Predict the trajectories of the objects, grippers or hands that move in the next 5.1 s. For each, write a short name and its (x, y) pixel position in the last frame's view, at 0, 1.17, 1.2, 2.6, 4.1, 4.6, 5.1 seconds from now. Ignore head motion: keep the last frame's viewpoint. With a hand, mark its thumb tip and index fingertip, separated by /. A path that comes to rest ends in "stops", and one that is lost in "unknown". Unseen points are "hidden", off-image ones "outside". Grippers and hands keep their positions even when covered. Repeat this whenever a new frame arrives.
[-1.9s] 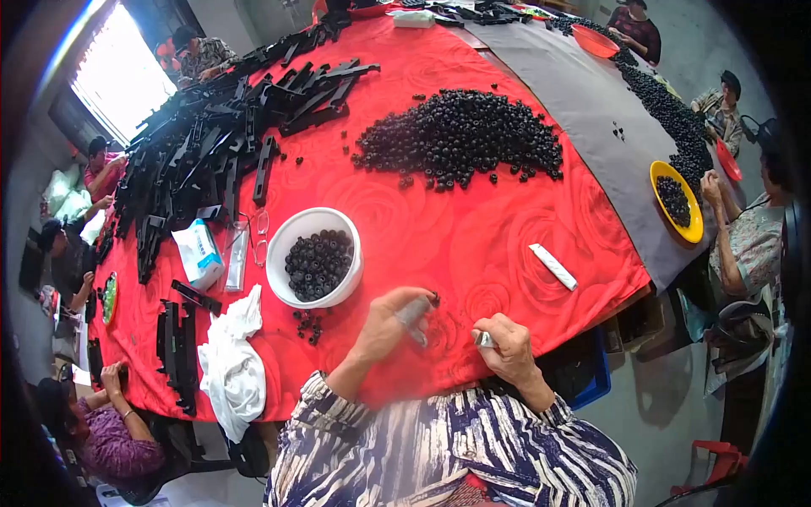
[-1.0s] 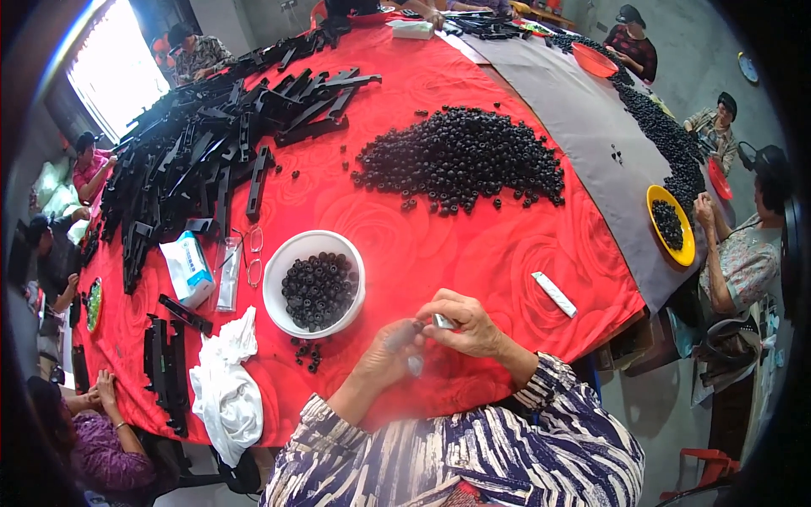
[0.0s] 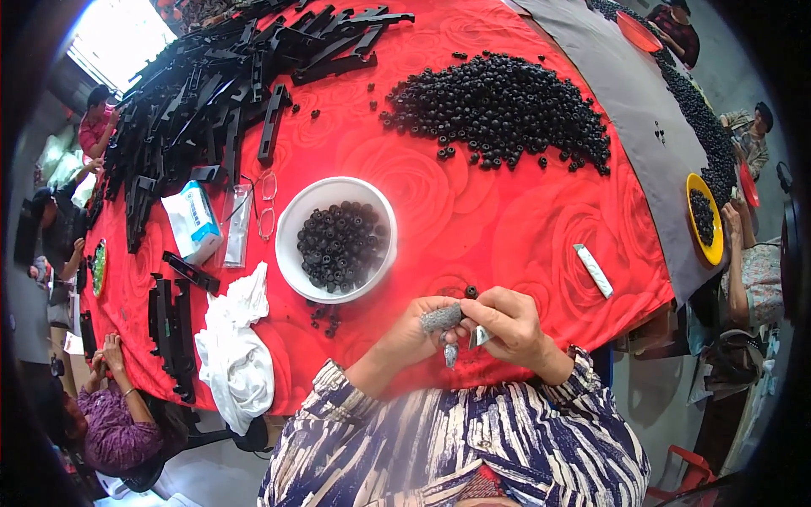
small metal trimming knife: (480, 336) (495, 327) (496, 327) (488, 326) (493, 354) (508, 350) (497, 332)
black plastic bead: (461, 312) (481, 334) (481, 334) (478, 333) (482, 332) (483, 336) (486, 338)
left hand: (450, 308)/(466, 309) (470, 339)/(483, 323) (470, 339)/(483, 322) (465, 333)/(478, 319) (474, 326)/(486, 330) (471, 333)/(484, 331) (471, 336)/(484, 330)
right hand: (471, 329)/(460, 305) (499, 336)/(499, 317) (498, 335)/(498, 317) (491, 334)/(491, 316) (481, 346)/(489, 323) (494, 358)/(501, 336) (499, 337)/(501, 324)

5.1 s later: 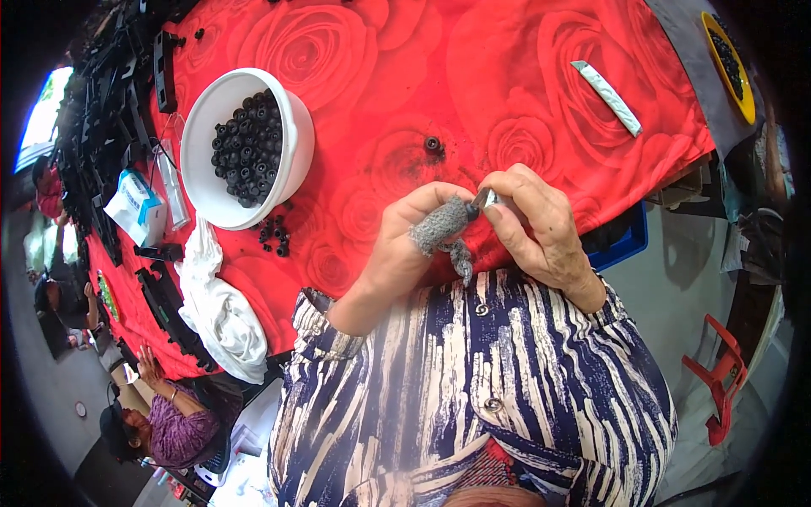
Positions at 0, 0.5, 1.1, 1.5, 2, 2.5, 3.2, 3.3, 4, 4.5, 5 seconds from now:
small metal trimming knife: (487, 199) (485, 199) (487, 252) (495, 221) (518, 235) (511, 220) (513, 213) (517, 209) (504, 258) (510, 272) (510, 220)
black plastic bead: (433, 144) (433, 144) (433, 144) (433, 144) (433, 144) (433, 144) (436, 159) (446, 178) (472, 237) (470, 231) (464, 217)
left hand: (448, 211)/(468, 199) (453, 208)/(471, 199) (452, 194)/(469, 210) (459, 191)/(480, 201) (439, 201)/(457, 202) (271, 169)/(255, 151) (441, 171)/(432, 148) (434, 181)/(435, 159) (454, 226)/(468, 223) (455, 226)/(475, 221) (452, 220)/(467, 205)
right hand: (491, 206)/(489, 186) (494, 205)/(488, 184) (500, 250)/(494, 234) (479, 221)/(472, 189) (475, 212)/(488, 201) (481, 199)/(492, 195) (478, 205)/(490, 190) (482, 196)/(489, 177) (470, 251)/(465, 218) (470, 248)/(472, 223) (499, 232)/(494, 197)

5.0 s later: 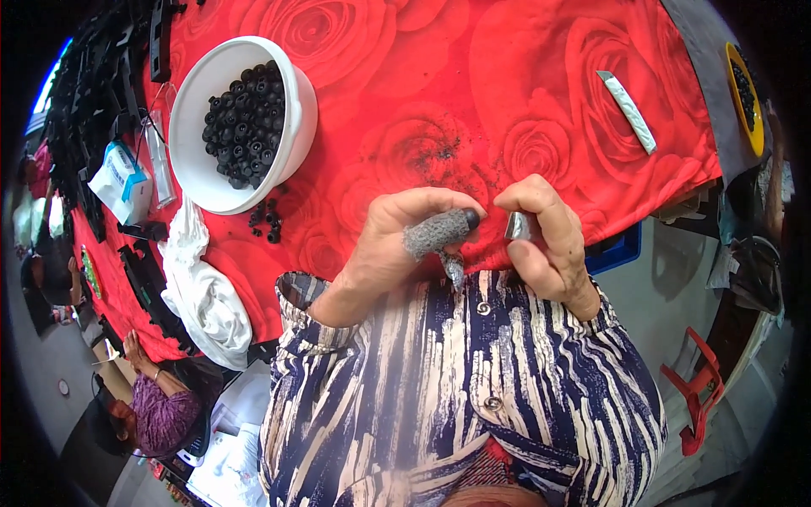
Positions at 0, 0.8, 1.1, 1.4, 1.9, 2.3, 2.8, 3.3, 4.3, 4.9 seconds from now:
small metal trimming knife: (518, 227) (493, 207) (489, 211) (488, 212) (487, 204) (482, 222) (492, 230) (508, 272) (498, 204) (495, 212)
left hand: (457, 221)/(474, 207) (455, 224)/(473, 199) (453, 224)/(474, 203) (447, 209)/(468, 199) (455, 221)/(471, 199) (452, 220)/(473, 207) (441, 189)/(467, 191) (459, 210)/(483, 214) (457, 215)/(477, 203) (465, 219)/(482, 208)
right hand: (504, 238)/(504, 202) (494, 218)/(496, 189) (494, 220)/(494, 194) (488, 226)/(487, 201) (493, 209)/(491, 187) (490, 225)/(487, 202) (485, 229)/(479, 190) (478, 246)/(484, 219) (503, 212)/(502, 190) (499, 220)/(499, 199)

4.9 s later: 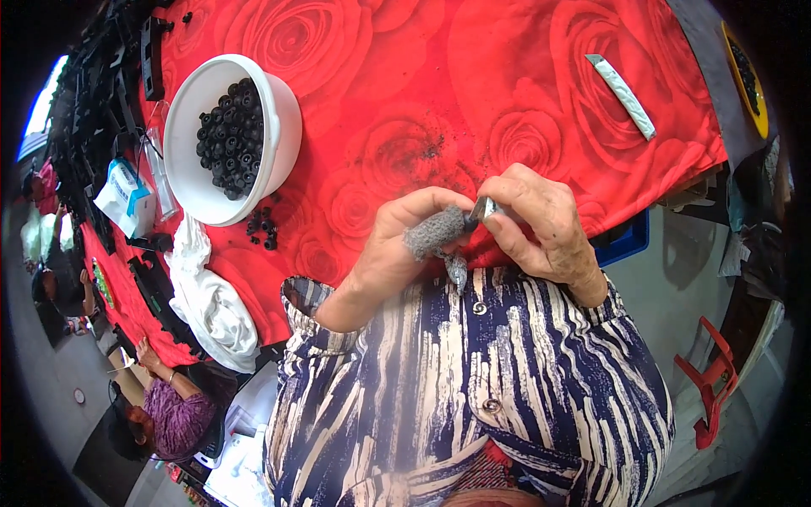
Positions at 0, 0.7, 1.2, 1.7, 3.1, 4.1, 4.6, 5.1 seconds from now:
small metal trimming knife: (484, 208) (523, 247) (503, 202) (528, 169) (520, 158) (524, 164) (526, 166) (530, 262)
handful of black plastic beads: hidden hidden hidden hidden (477, 91) (436, 141) stops
black plastic bead: hidden hidden hidden hidden hidden (382, 224) (384, 224) (422, 271)
left hand: (452, 217)/(470, 205) (464, 218)/(481, 213) (194, 169)/(172, 149) (432, 2)/outside (471, 128)/(457, 71) (355, 234)/(329, 201) (374, 236)/(376, 219) (419, 287)/(424, 252)
right hand: (489, 216)/(487, 195) (485, 224)/(491, 212) (479, 196)/(481, 185) (518, 161)/(523, 150) (510, 165)/(509, 142) (514, 169)/(512, 143) (518, 171)/(514, 145) (481, 255)/(481, 233)

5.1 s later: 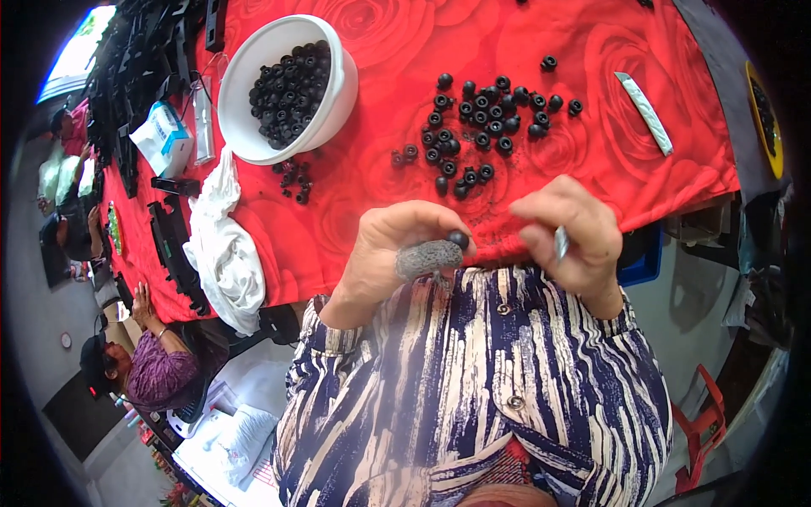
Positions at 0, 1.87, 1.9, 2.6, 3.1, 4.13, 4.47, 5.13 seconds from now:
small metal trimming knife: (560, 242) (515, 236) (516, 236) (510, 244) (539, 228) (538, 287) (555, 241) (535, 234)
black plastic bead: (457, 240) (494, 254) (495, 254) (495, 255) (483, 232) (496, 241) (310, 146) hidden
left hand: (453, 253)/(461, 223) (479, 261)/(498, 243) (479, 260)/(497, 242) (476, 254)/(498, 242) (467, 230)/(487, 221) (478, 236)/(497, 229) (311, 165)/(302, 140) (400, 169)/(401, 149)
right hand: (514, 233)/(519, 206) (519, 247)/(515, 218) (521, 243)/(514, 216) (513, 252)/(511, 225) (529, 242)/(533, 214) (496, 253)/(509, 247) (519, 225)/(534, 216) (513, 218)/(523, 209)

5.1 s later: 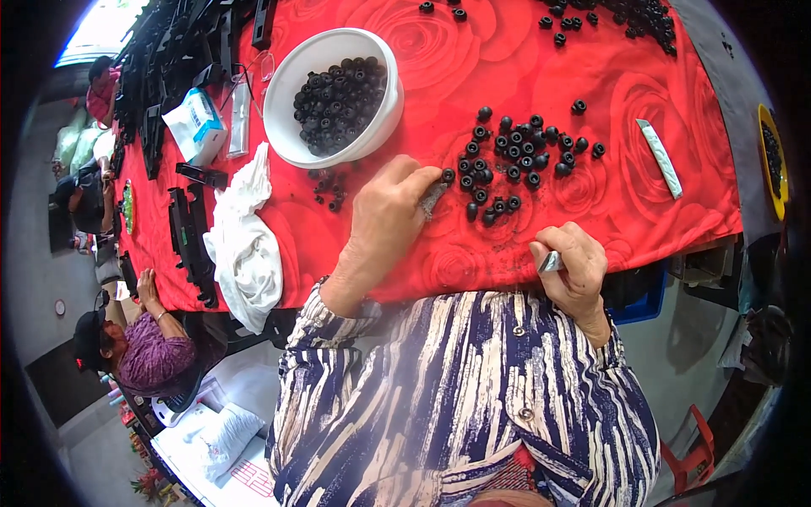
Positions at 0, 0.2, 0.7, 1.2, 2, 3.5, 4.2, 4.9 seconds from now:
small metal trimming knife: (550, 262) (550, 263) (549, 264) (538, 287) (547, 305) (525, 256) (517, 267) (521, 258)
black plastic bead: (439, 179) (439, 179) (483, 234) (509, 261) (514, 267) (511, 268) (506, 263) (508, 270)
left hand: (431, 190)/(434, 171) (424, 193)/(439, 171) (473, 237)/(486, 226) (493, 261)/(509, 254) (500, 272)/(519, 264) (499, 278)/(511, 257) (497, 273)/(512, 260) (495, 278)/(508, 263)

